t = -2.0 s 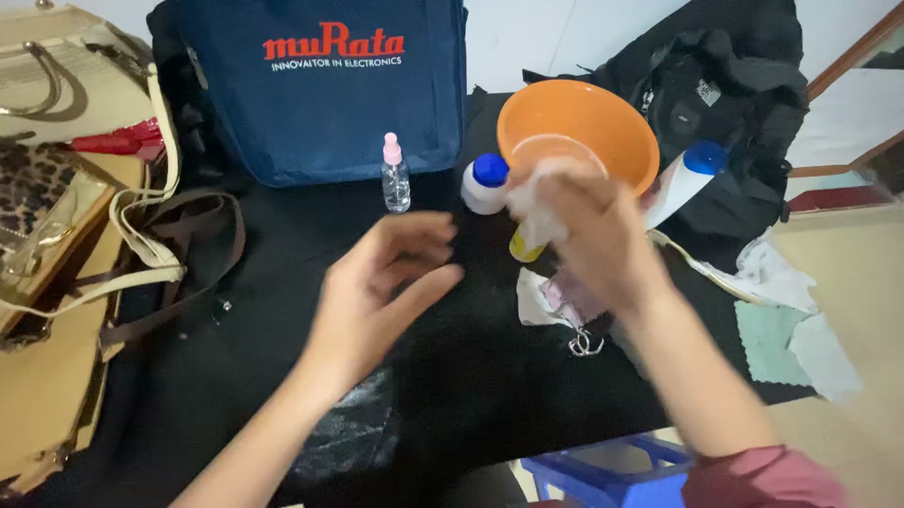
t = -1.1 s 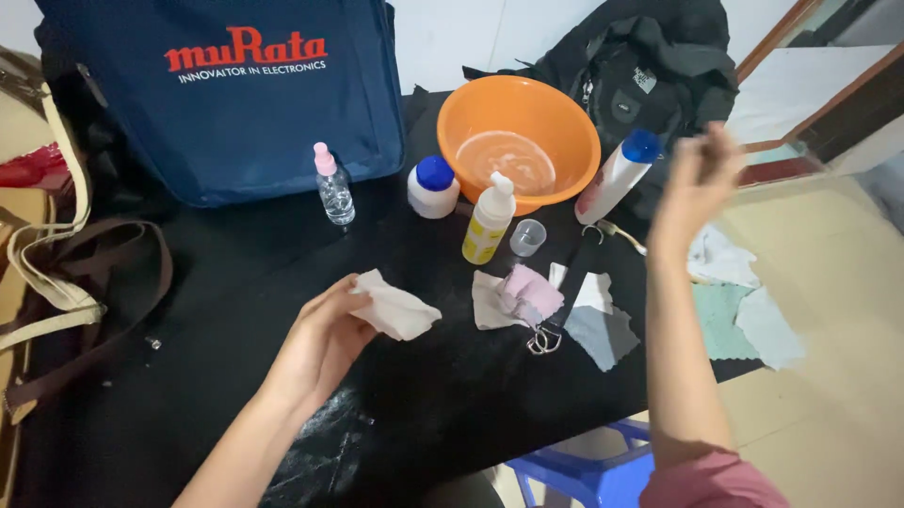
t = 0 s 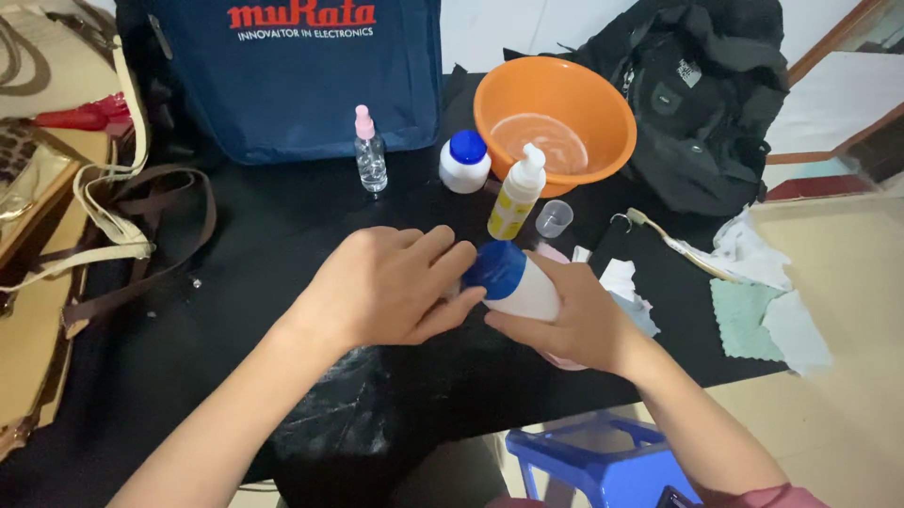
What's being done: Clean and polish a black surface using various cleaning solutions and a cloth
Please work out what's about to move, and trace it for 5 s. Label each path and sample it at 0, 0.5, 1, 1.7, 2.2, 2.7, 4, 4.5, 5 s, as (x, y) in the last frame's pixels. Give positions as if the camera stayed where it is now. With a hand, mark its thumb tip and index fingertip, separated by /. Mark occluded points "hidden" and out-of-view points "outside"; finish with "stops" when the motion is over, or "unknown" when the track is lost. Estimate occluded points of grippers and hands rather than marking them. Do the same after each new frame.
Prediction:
small white wiping cloth: hidden hidden (429, 245) (478, 252) (479, 258) (466, 252) (324, 273) (311, 273) (317, 265)
tall white bottle with blue flip cap: (531, 296) (507, 318) (533, 256) (568, 209) (571, 208) (568, 206) (704, 175) (645, 167) (627, 177)
left hand: (480, 292)/(461, 264) (455, 284)/(435, 291) (429, 254)/(433, 248) (465, 234)/(486, 240) (462, 231)/(487, 238) (458, 226)/(466, 250) (267, 264)/(326, 249) (252, 265)/(311, 252) (288, 279)/(311, 262)
right hand: (481, 320)/(495, 281) (471, 362)/(479, 322) (498, 265)/(522, 213) (542, 212)/(511, 195) (522, 205)/(511, 199) (523, 208)/(508, 198) (691, 145)/(738, 129) (651, 137)/(690, 125) (627, 153)/(709, 142)

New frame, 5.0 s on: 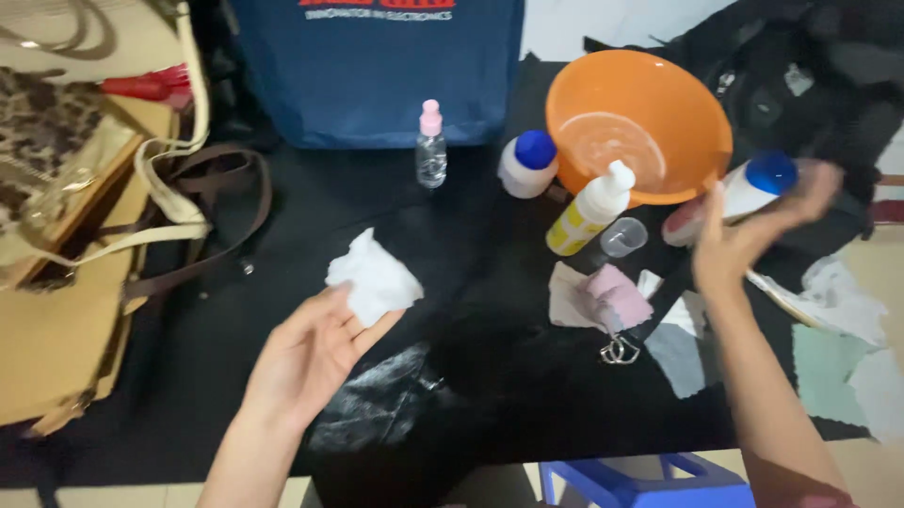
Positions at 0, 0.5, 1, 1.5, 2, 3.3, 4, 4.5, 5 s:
small white wiping cloth: (373, 279) (451, 296) (597, 116) (600, 110) hidden (611, 118) (613, 115) (615, 114) (638, 94)
left hand: (342, 294)/(367, 275) (435, 301)/(457, 278) (196, 339)/(222, 308) (163, 371)/(184, 341) (155, 380)/(184, 353) (159, 377)/(185, 349) (157, 379)/(185, 352) (154, 379)/(186, 350) (150, 383)/(180, 351)
right hand: (718, 177)/(830, 179) (469, 294)/(463, 273) (584, 109)/(632, 117) (612, 95)/(598, 96) (614, 75)/(622, 124) (611, 118)/(597, 112) (580, 157)/(578, 158) (612, 104)/(600, 99) (620, 77)/(613, 108)

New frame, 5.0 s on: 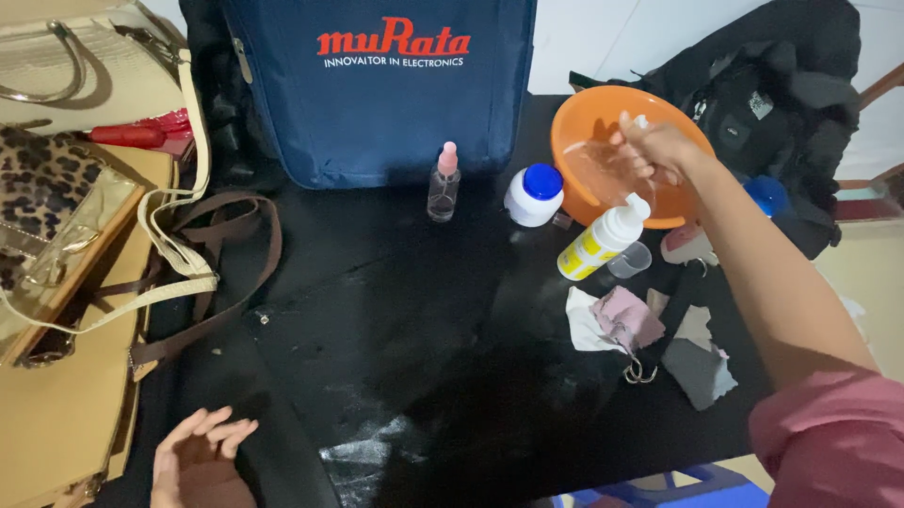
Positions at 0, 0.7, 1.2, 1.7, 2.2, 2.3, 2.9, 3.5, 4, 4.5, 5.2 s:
small white wiping cloth: (638, 127) (710, 65) (684, 79) (502, 196) (363, 311) (354, 323) (313, 344) (320, 342) (315, 367) (298, 415) (370, 332)
left hand: (172, 455)/(200, 416) (173, 447)/(202, 414) (182, 451)/(209, 414) (338, 366)/(341, 337) (336, 312)/(331, 304) (338, 323)/(334, 295) (245, 313)/(245, 316) (247, 321)/(240, 314) (248, 325)/(240, 317) (249, 326)/(241, 317) (250, 317)/(239, 320)
right hand: (620, 112)/(615, 139) (687, 44)/(702, 48) (676, 88)/(652, 101) (519, 184)/(474, 169) (372, 300)/(372, 300) (356, 312)/(358, 311) (320, 401)/(298, 368) (325, 354)/(299, 331) (311, 465)/(295, 391) (285, 478)/(279, 400) (352, 394)/(362, 335)

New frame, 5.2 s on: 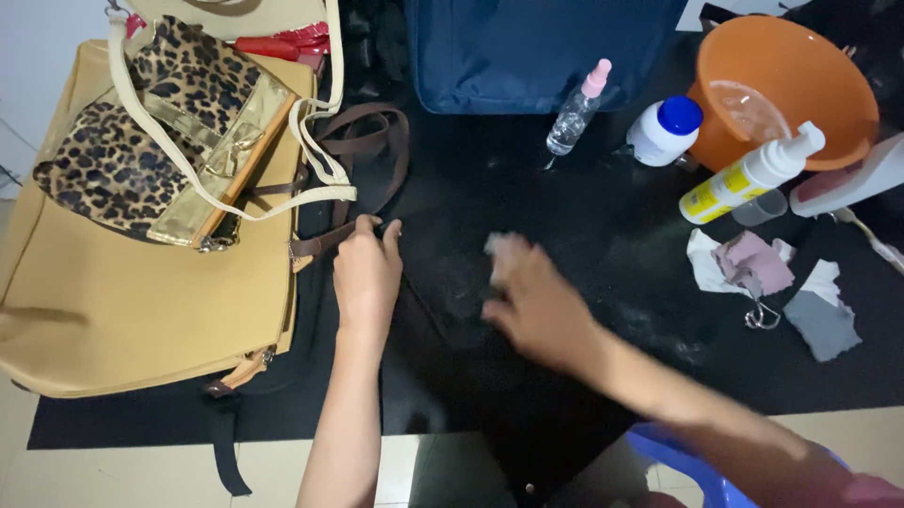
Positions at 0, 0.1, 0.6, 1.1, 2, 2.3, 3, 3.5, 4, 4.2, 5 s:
small white wiping cloth: (501, 250) (496, 210) (509, 194) (494, 196) (420, 210) (468, 269) (610, 175) (621, 168) (583, 186) (539, 300) (574, 210)
left hand: (394, 225)/(379, 228) (391, 226)/(378, 228) (374, 212)/(378, 229) (373, 210)/(377, 228) (354, 207)/(378, 229) (365, 213)/(380, 229) (381, 223)/(381, 235) stops
right hand: (482, 306)/(492, 252) (473, 265)/(486, 211) (488, 250)/(500, 203) (480, 252)/(484, 210) (406, 259)/(421, 209) (471, 319)/(470, 276) (576, 208)/(595, 175) (581, 193)/(603, 167) (551, 233)/(559, 203) (561, 340)/(547, 313) (555, 257)/(555, 224)

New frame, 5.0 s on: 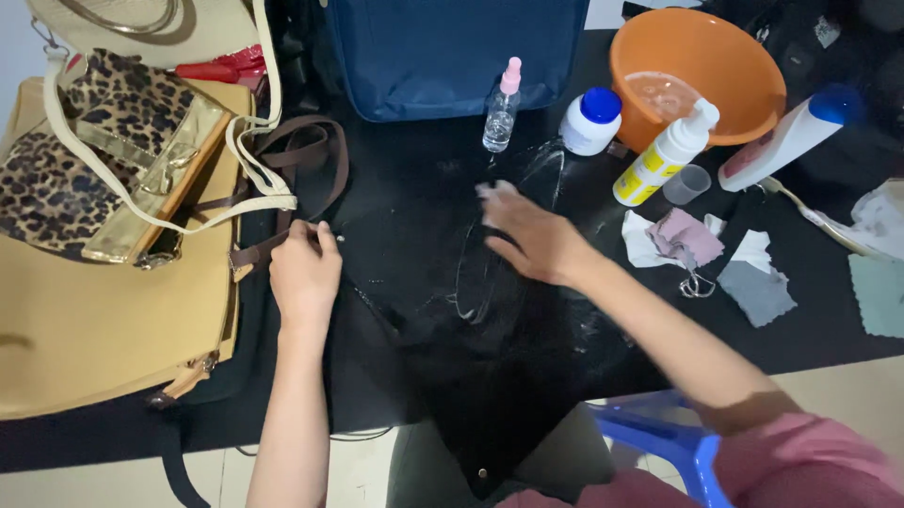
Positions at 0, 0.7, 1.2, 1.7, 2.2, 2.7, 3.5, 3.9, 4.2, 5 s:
small white wiping cloth: (494, 199) (387, 288) (432, 291) (475, 379) (490, 277) (529, 196) (399, 240) (368, 229) (375, 248) (372, 285)
left hand: (321, 227)/(321, 238) (290, 216)/(323, 235) (303, 213)/(323, 235) (335, 221)/(323, 232) (331, 222)/(326, 232) (324, 222)/(328, 233) (320, 219)/(330, 235) (313, 213)/(334, 243) (307, 218)/(330, 236) (311, 211)/(330, 236)
right hand: (480, 244)/(480, 213) (399, 337)/(392, 309) (454, 336)/(441, 313) (511, 455)/(480, 406) (509, 334)/(497, 301) (500, 239)/(515, 205) (397, 299)/(401, 256) (379, 280)/(380, 258) (363, 288)/(372, 255) (372, 323)/(383, 297)

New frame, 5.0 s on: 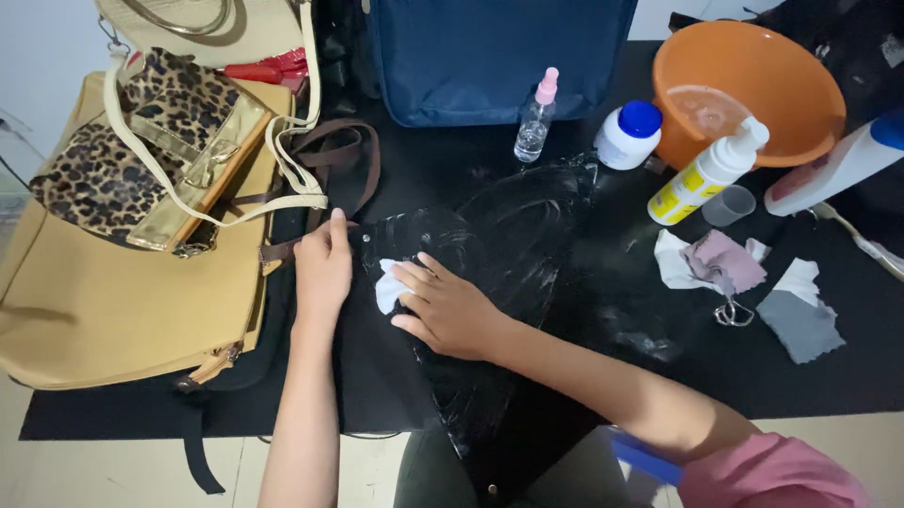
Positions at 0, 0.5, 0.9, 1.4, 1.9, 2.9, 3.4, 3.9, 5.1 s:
small white wiping cloth: (393, 285) (439, 252) (409, 257) (374, 302) (410, 319) (508, 312) (486, 339) (467, 359) (580, 184)
left hand: (338, 209)/(355, 234) (336, 211)/(357, 243) (334, 213)/(358, 230) (334, 212)/(356, 230) (337, 217)/(355, 245) (342, 213)/(359, 249) (341, 214)/(355, 252) (338, 215)/(354, 259) (340, 214)/(360, 251)
right hand: (390, 323)/(402, 298) (429, 285)/(445, 267) (403, 290)/(416, 272) (378, 346)/(386, 323) (423, 365)/(413, 333) (524, 333)/(525, 328) (501, 364)/(485, 343) (495, 377)/(471, 357) (569, 237)/(568, 214)

